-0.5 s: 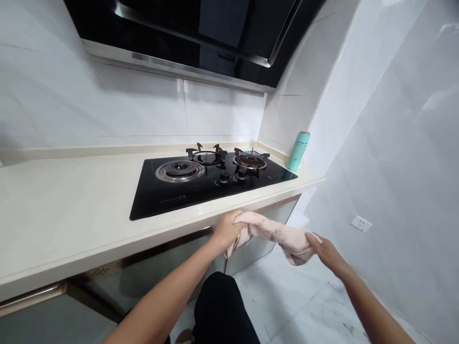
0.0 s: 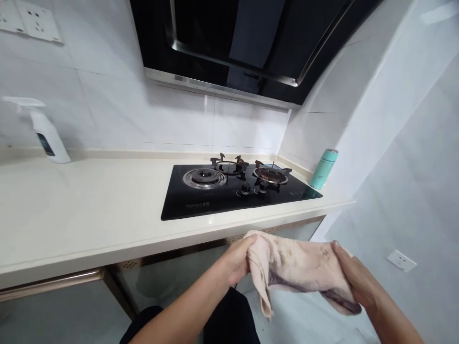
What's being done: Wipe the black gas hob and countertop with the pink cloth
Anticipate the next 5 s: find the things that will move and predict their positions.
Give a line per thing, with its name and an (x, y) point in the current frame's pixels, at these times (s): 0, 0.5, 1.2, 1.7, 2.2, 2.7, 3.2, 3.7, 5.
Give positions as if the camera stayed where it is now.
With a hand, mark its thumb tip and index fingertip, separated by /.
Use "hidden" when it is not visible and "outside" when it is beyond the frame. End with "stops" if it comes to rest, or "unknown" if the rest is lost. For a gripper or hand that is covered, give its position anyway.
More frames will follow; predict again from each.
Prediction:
pink cloth: (300, 268) (258, 258) (259, 212) (220, 218) (234, 179) (241, 181) (214, 197) (230, 209) (182, 230)
left hand: (263, 239)/(267, 242) (264, 253)/(267, 238) (157, 223)/(157, 213) (159, 223)/(158, 214) (158, 224)/(156, 216) (157, 226)/(156, 217) (157, 223)/(156, 216) (154, 223)/(154, 217) (150, 219)/(157, 219)
right hand: (329, 240)/(320, 253) (263, 243)/(257, 238) (253, 202)/(254, 197) (200, 218)/(202, 208) (237, 160)/(235, 156) (231, 182)/(240, 180) (197, 197)/(209, 192) (226, 209)/(232, 205) (177, 221)/(185, 216)

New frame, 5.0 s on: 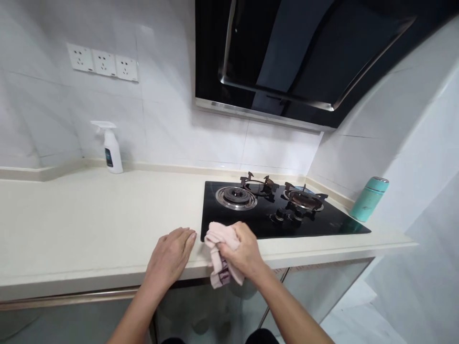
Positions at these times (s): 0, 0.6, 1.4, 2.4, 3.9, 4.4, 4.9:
pink cloth: (224, 252) (261, 228) (264, 238) (264, 236) (223, 248) (225, 260) (241, 263)
left hand: (194, 236)/(196, 235) (194, 238)/(193, 231) (199, 239)/(197, 232) (192, 233)/(187, 226) (195, 234)/(193, 227) (233, 259)/(227, 233) (267, 279)/(256, 250)
right hand: (219, 241)/(227, 236) (253, 222)/(261, 218) (252, 227)/(257, 226) (256, 233)/(257, 229) (205, 258)/(218, 244) (275, 230)/(272, 229) (274, 231)/(271, 229)

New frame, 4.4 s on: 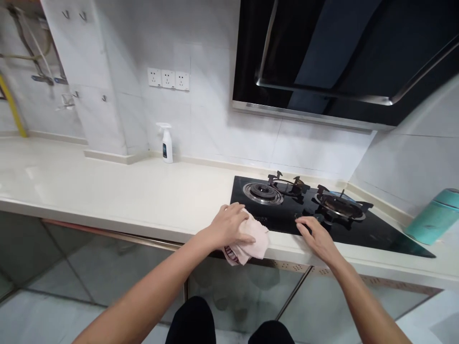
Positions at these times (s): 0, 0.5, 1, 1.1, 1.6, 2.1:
pink cloth: (247, 239) (261, 247) (274, 253) (246, 249) (146, 232) (212, 239)
left hand: (253, 239)/(250, 218) (284, 266)/(277, 239) (279, 273)/(278, 241) (251, 271)/(252, 236) (140, 238)/(151, 217) (219, 234)/(220, 227)
right hand: (298, 225)/(295, 225) (298, 228)/(295, 227) (303, 231)/(299, 229) (302, 232)/(299, 229) (300, 235)/(297, 230) (298, 230)/(295, 229)

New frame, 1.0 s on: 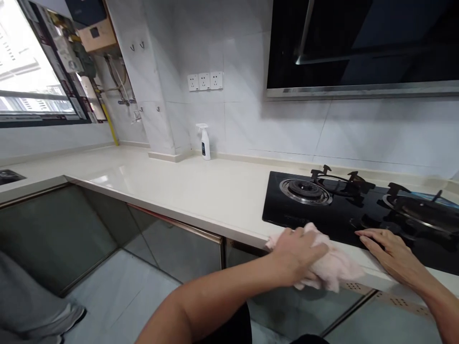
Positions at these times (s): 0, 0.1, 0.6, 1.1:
pink cloth: (317, 260) (283, 249) (189, 219) (245, 233)
left hand: (324, 283)/(323, 247) (288, 273)/(289, 236) (185, 224)/(192, 207) (252, 229)/(254, 222)

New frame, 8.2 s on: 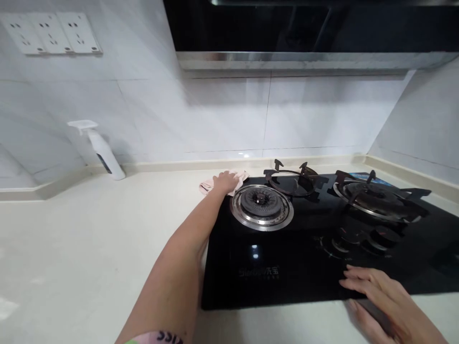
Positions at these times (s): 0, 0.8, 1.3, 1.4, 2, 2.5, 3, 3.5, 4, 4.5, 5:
pink cloth: (225, 183) (228, 247) (280, 297) (268, 309) outside outside outside outside (232, 298) (248, 294) outside
left hand: (237, 178)/(236, 175) (254, 247)/(255, 230) (319, 327)/(316, 294) (296, 335)/(301, 305) (68, 328)/(90, 293) outside/(8, 327) outside outside/(302, 343) (259, 282)/(248, 251) (286, 315)/(275, 277) outside
right hand: (353, 308)/(344, 285) (343, 300)/(334, 283) (342, 292)/(331, 271) (344, 288)/(331, 268) (342, 296)/(333, 266) unknown

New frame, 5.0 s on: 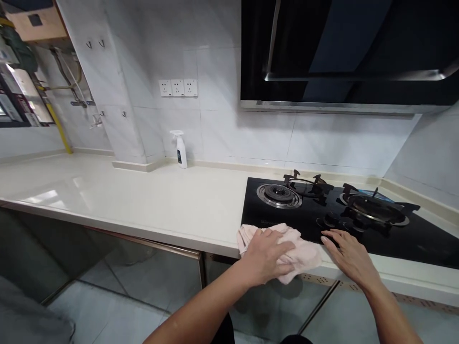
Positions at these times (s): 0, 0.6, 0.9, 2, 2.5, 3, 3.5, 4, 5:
pink cloth: (280, 250) (175, 232) (205, 238) (281, 257) (278, 252) (270, 252) (392, 278) (259, 245) (325, 253)
left hand: (294, 267)/(292, 248) (186, 235)/(183, 220) (221, 246)/(216, 230) (233, 221)/(232, 217) (236, 225)/(237, 218) (233, 223)/(235, 219) (234, 223)/(235, 217) stops
right hand: (325, 241)/(322, 234) (324, 240)/(322, 233) (323, 238)/(321, 232) (265, 246)/(269, 235) (263, 243)/(268, 236) (257, 250)/(265, 241) (380, 255)/(381, 257) (248, 242)/(252, 240) (312, 228)/(314, 233)

